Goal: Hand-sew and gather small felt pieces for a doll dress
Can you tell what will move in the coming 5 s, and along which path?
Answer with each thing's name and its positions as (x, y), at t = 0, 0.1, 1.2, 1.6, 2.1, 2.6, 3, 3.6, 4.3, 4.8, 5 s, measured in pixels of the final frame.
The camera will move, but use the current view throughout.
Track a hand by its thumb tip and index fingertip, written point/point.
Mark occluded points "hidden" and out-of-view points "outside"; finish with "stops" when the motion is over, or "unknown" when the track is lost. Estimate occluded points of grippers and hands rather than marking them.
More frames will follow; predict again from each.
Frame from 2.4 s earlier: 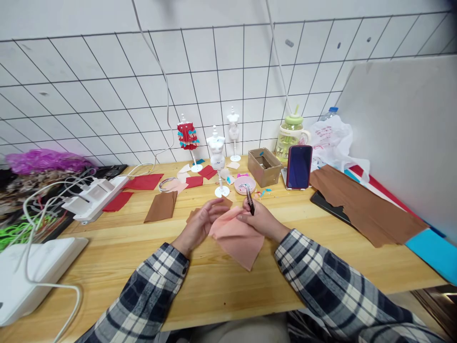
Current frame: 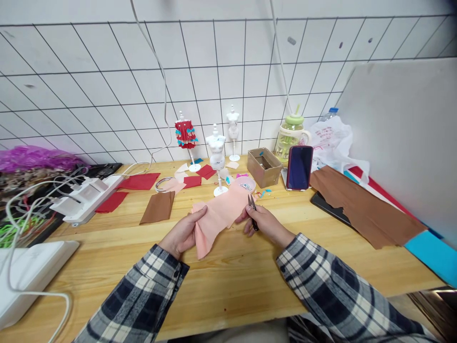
black thread snips: (253, 211) (252, 211) (239, 232) (239, 233) (237, 235) (237, 234) (237, 234) (235, 232) stops
left hand: (209, 209)/(219, 208) (211, 209)/(219, 207) (216, 215)/(219, 203) (219, 219)/(220, 207) (219, 218)/(218, 206) (219, 218)/(218, 205) (221, 221)/(221, 208) stops
right hand: (244, 205)/(244, 215) (242, 206)/(242, 216) (233, 220)/(235, 234) (233, 221)/(236, 235) (230, 225)/(236, 239) (232, 224)/(235, 238) (231, 223)/(234, 237) (230, 224)/(236, 236) (229, 225)/(236, 237) (231, 222)/(233, 234) (230, 222)/(231, 234)

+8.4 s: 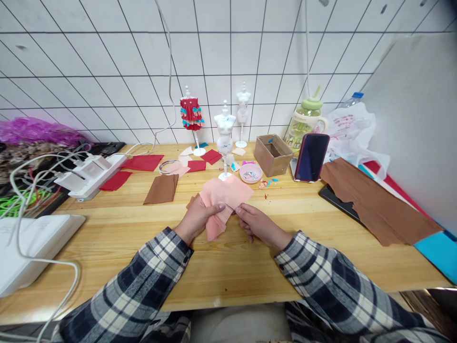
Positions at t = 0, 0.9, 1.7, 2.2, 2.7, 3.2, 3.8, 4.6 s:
large pink fabric sheet: (223, 201) (223, 201) hidden hidden hidden (225, 203) (222, 210) (224, 220)

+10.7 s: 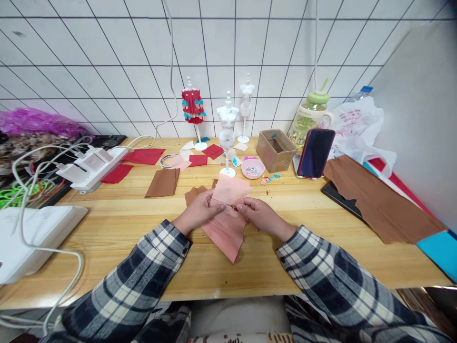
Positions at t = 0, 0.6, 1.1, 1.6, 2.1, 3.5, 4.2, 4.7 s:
large pink fabric sheet: (228, 221) (227, 222) (228, 222) (228, 224) (227, 225) (229, 229) (229, 231) (230, 233)
left hand: (230, 207)/(231, 196) (230, 207)/(232, 196) (230, 208)/(232, 196) (230, 208)/(232, 195) (231, 209)/(232, 196) (231, 209)/(233, 191) (226, 205)/(224, 185) (229, 209)/(227, 187)

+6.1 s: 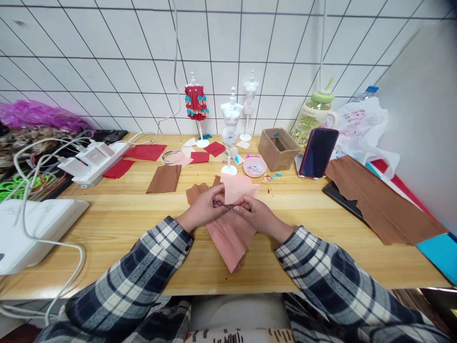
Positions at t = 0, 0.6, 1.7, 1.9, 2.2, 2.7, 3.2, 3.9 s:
large pink fabric sheet: (231, 234) (232, 238) (177, 186) (168, 182) stops
small pink fabric piece: hidden (236, 190) (242, 191) (242, 191) (238, 187) (239, 196) (221, 179) (222, 181)
black thread snips: (231, 207) (258, 194) (255, 195) (260, 194) (265, 183) (263, 182) (254, 204) (250, 212)
left hand: (231, 211)/(234, 189) (229, 217)/(231, 207) (177, 172)/(172, 158) (237, 204)/(237, 186) (240, 202)/(238, 192) (240, 214)/(246, 198) (224, 189)/(222, 170) (228, 194)/(224, 171)
right hand: (234, 209)/(235, 209) (247, 198)/(247, 197) (247, 198)/(248, 201) (252, 197)/(252, 200) (259, 185)/(255, 186) (257, 184)/(261, 189) (249, 191)/(245, 201) (243, 200)/(241, 210)

